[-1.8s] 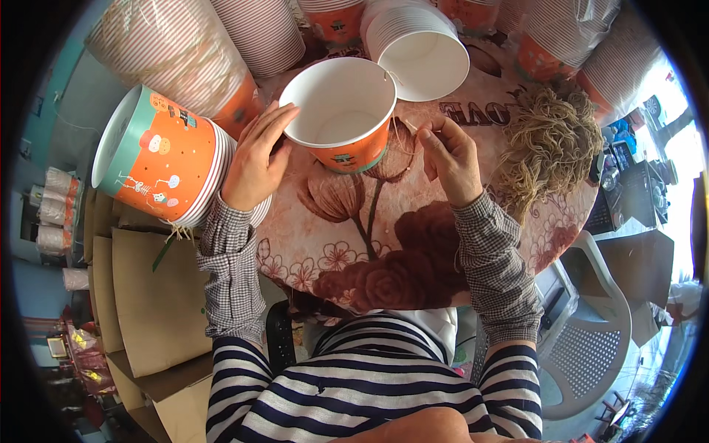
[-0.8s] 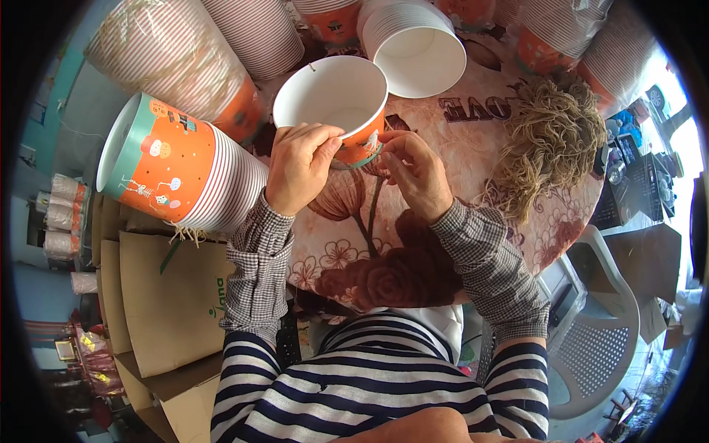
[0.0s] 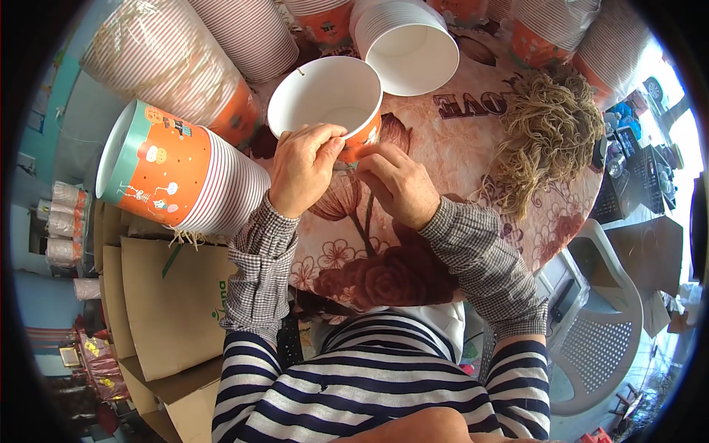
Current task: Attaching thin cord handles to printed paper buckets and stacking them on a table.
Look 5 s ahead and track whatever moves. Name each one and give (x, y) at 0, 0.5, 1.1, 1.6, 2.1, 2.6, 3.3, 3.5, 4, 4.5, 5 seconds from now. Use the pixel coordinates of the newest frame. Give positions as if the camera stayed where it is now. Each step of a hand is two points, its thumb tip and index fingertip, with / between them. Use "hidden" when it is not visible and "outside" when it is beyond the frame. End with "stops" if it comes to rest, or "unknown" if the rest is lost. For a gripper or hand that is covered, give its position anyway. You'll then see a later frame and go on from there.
orange printed paper bucket: (327, 107) (327, 109) (332, 111) (343, 112) (335, 132) (335, 160) stops
thin tan cord: (352, 168) (378, 144) (370, 162) (382, 165) (350, 107) (346, 116) (364, 140) (362, 157) (355, 155) (353, 163) (355, 172)
left hand: (341, 137)/(342, 130) (351, 140)/(353, 130) (366, 163)/(366, 150) (359, 170)/(358, 164) (338, 147)/(339, 139) (346, 158)/(339, 128) (358, 176)/(353, 170) (357, 184)/(364, 185) (352, 177)/(359, 179) (353, 186)/(360, 181) (356, 214)/(357, 203)
right hand: (370, 174)/(367, 167) (386, 146)/(386, 147) (376, 156)/(378, 154) (395, 127)/(396, 105) (357, 129)/(352, 115) (350, 141)/(346, 120) (372, 140)/(372, 118) (399, 119)/(395, 97) (378, 209)/(386, 174) (393, 176)/(404, 178) (360, 216)/(383, 215)

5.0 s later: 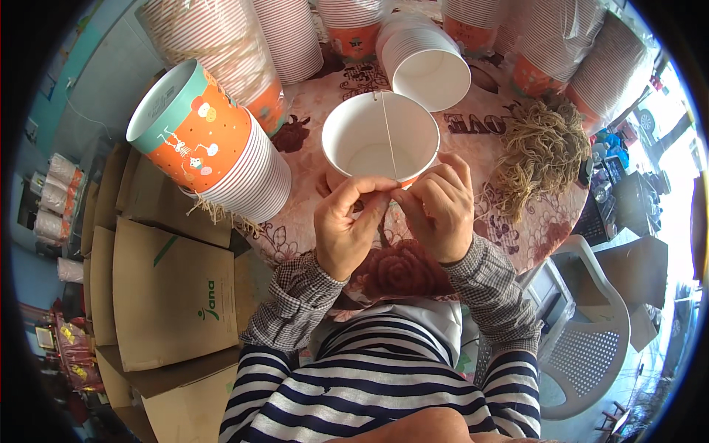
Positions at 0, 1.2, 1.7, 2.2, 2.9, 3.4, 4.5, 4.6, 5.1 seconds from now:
orange printed paper bucket: (380, 142) (380, 142) (380, 142) (380, 142) (380, 142) (383, 152) (370, 158) (369, 138) (152, 90)
thin tan cord: (392, 157) (400, 155) (399, 153) (404, 153) (409, 154) (406, 149) (365, 195) (305, 173) (154, 171)
left hand: (389, 194)/(391, 183) (378, 182)/(376, 174) (377, 178)/(387, 181) (386, 183)/(392, 179) (389, 195)/(387, 189) (404, 200)/(402, 192) (337, 191)/(334, 180) (288, 177)/(282, 173) (171, 165)/(175, 157)
right hand: (393, 195)/(412, 196) (394, 192)/(397, 183) (400, 189)/(398, 175) (405, 184)/(403, 172) (416, 164)/(420, 159) (414, 167)/(414, 160) (452, 163)/(449, 162) (464, 159)/(457, 159) (447, 171)/(441, 173)

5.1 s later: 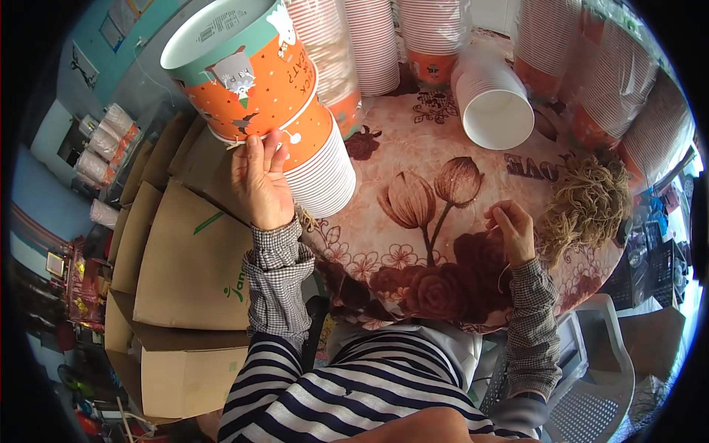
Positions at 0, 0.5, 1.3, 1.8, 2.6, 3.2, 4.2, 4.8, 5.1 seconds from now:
orange printed paper bucket: (244, 69) (246, 74) (259, 85) (272, 107) stops
orange printed paper bucket: (497, 119) (497, 119) (497, 119) (497, 119) (497, 119) (492, 118) (495, 122) (488, 134) (474, 134)
thin tan cord: (230, 143) (223, 137) (244, 152) (244, 152) hidden hidden hidden hidden hidden
left hand: (250, 141)/(254, 136) (239, 141)/(253, 134) (194, 77)/(195, 68) (218, 103)/(218, 94) (214, 115)/(209, 98) (415, 219)/(423, 212) (446, 147)/(439, 136) (453, 157)/(444, 139) (450, 156)/(446, 152)
right hand: (498, 207)/(492, 208) (495, 209)/(489, 213) (487, 214)/(482, 217) (486, 215)/(481, 218) (494, 198)/(490, 201) (521, 126)/(532, 126) (524, 142)/(529, 131) (518, 157)/(525, 126) (510, 162)/(515, 132)

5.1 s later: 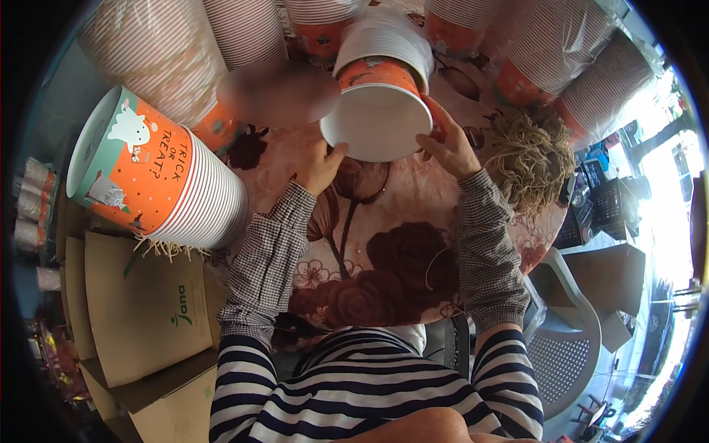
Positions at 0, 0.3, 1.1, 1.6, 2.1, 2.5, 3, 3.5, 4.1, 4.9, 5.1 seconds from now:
orange printed paper bucket: (376, 111) (369, 110) (370, 108) (370, 108) (370, 108) (370, 108) (349, 110) (348, 111) (343, 110) (338, 107) (340, 104)
thin tan cord: hidden hidden (432, 174) (433, 179) (433, 180) (443, 131) (432, 167) (432, 172) (414, 163) stops
left hand: (349, 141)/(345, 135) (331, 139)/(334, 146) (347, 141)/(363, 188) (368, 164)/(369, 181) (365, 176)/(367, 169) (384, 177)/(384, 152) (351, 158)/(352, 141) (339, 146)/(338, 143) (315, 132)/(327, 142) (350, 153)/(349, 149) (344, 149)/(341, 146)
right hand: (423, 138)/(426, 100) (430, 247)/(418, 237) (374, 178)/(379, 169) (378, 180)/(381, 171) (380, 180)/(381, 171) (440, 130)/(436, 129) (373, 149)/(371, 147) (381, 155)/(381, 151) (357, 176)/(356, 169) stops

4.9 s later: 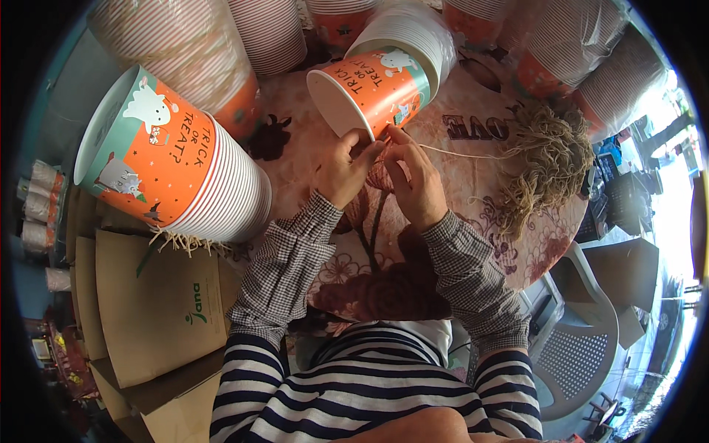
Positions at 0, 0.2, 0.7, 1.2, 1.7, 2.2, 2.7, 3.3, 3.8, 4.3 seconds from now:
orange printed paper bucket: (369, 94) (370, 92) (374, 93) (384, 99) (383, 99) (386, 100) (377, 104) (351, 95) (352, 98) (354, 102)
thin tan cord: (449, 153) (446, 153) (446, 154) (457, 167) (455, 167) (455, 166) (459, 167) (447, 144) (450, 156) (471, 160)
left hand: (382, 141)/(380, 137) (375, 137)/(372, 134) (361, 125)/(363, 122) (374, 132)/(377, 134) (379, 138)/(383, 137) (384, 143)/(385, 145) (388, 153)/(392, 149) (401, 155)/(403, 148) (394, 151)/(398, 151) (397, 165)/(397, 154)
right hand: (389, 163)/(392, 154) (386, 166)/(389, 158) (380, 170)/(383, 162) (398, 154)/(400, 151) (400, 152)/(402, 151) (397, 154)/(400, 151) (402, 151)/(402, 150) (399, 165)/(395, 137) (398, 173)/(388, 167) (412, 152)/(414, 148)

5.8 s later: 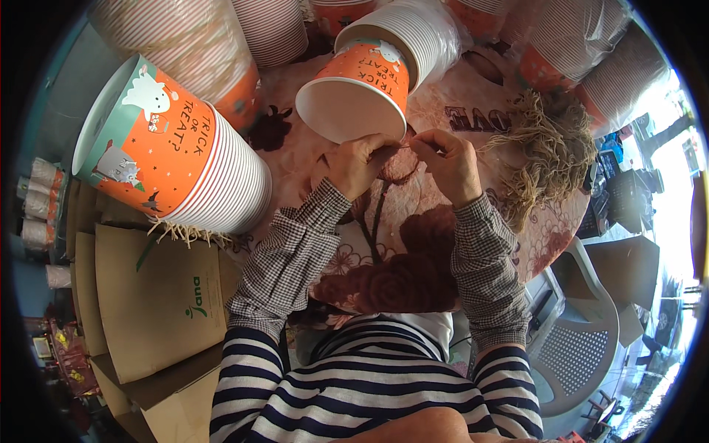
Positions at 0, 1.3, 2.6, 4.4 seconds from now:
orange printed paper bucket: (354, 94) (346, 104) (341, 102) (339, 103)
left hand: (394, 150)/(399, 143) (401, 147)/(406, 148) (398, 148)/(397, 141) (382, 133)/(387, 132)

